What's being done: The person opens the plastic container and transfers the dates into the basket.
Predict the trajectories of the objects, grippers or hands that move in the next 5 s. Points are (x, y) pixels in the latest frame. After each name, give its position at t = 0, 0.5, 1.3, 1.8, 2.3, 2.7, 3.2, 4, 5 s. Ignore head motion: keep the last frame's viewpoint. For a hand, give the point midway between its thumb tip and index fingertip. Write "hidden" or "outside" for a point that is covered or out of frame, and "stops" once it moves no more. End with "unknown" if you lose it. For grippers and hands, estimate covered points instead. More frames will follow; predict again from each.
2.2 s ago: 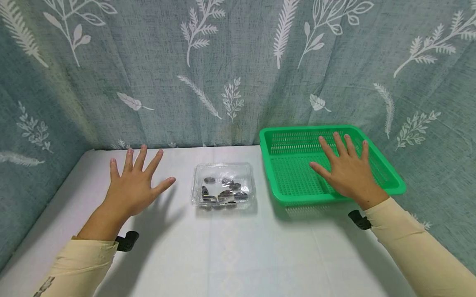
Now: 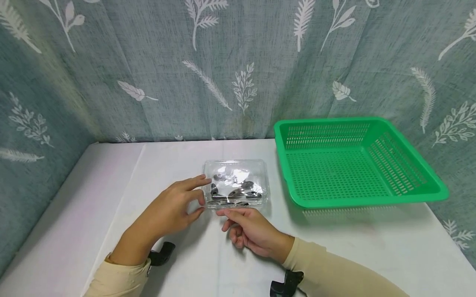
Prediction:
clear plastic clamshell container: (236, 185) (237, 185) (236, 188) (235, 188) (235, 189) (236, 188) (237, 188) (233, 183) (236, 200)
left hand: (196, 207) (200, 211) (197, 210) (197, 210) (229, 203) (243, 204) (241, 183) (200, 156) (203, 186)
right hand: (215, 213) (218, 209) (218, 213) (217, 214) (230, 218) (244, 211) (243, 211) (238, 222) (229, 215)

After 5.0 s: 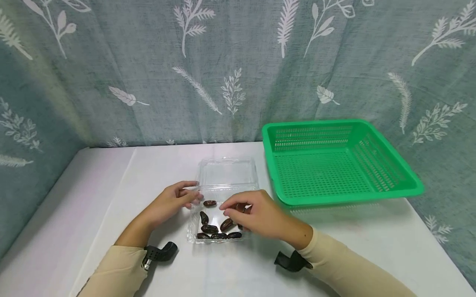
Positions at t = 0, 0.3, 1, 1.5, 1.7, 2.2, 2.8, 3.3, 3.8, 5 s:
dark brown date: (227, 224) (227, 224) (226, 224) (226, 223) (225, 220) (226, 205) (276, 150) (289, 155) (283, 174) hidden
left hand: (193, 188) (191, 196) stops
right hand: (216, 213) (215, 214) (222, 220) (223, 221) (221, 220) (225, 202) (275, 151) (286, 156) (280, 172) (254, 165)

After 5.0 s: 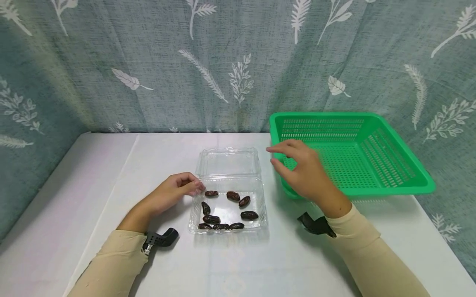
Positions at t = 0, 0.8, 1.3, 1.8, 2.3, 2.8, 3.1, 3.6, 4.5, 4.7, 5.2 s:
dark brown date: (249, 215) (249, 215) (249, 215) (249, 215) (249, 215) (242, 215) (239, 214) (242, 218) (243, 204) (246, 196) (274, 156)
right hand: (263, 157) (222, 203) (224, 216) (224, 220) (233, 211) (232, 207) (232, 209) (236, 218) (236, 206) (241, 196) (267, 159)

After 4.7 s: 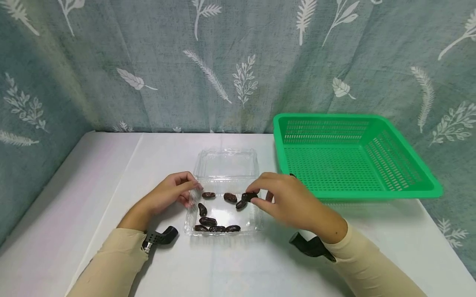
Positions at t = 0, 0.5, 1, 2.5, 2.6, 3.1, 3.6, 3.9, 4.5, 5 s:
dark brown date: (249, 196) (278, 157) (299, 151) hidden hidden (309, 179) stops
right hand: (244, 197) (271, 160) (291, 152) (284, 156) (279, 155) (244, 179) (204, 202) (199, 211) (201, 219) (202, 220)

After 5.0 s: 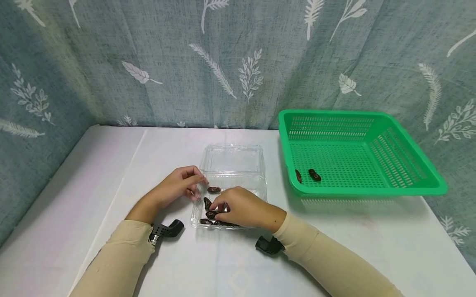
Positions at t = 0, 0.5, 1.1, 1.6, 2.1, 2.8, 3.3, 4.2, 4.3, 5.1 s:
dark brown date: (213, 214) (217, 202) (235, 175) (262, 153) (307, 150) (309, 167) (309, 178) stops
right hand: (207, 214) (211, 204) (229, 176) (256, 155) (300, 151) (303, 168) (301, 170) (248, 181) (240, 184) (205, 199)

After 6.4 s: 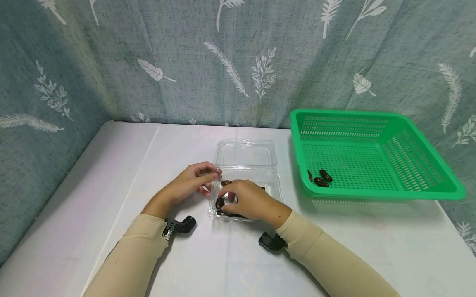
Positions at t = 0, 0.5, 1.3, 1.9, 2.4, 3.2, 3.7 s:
dark brown date: (220, 202) (220, 205) (225, 197) (231, 180) (252, 162) (311, 141) (331, 154)
right hand: (215, 204) (215, 204) (222, 200) (230, 183) (248, 166) (304, 144) (324, 158)

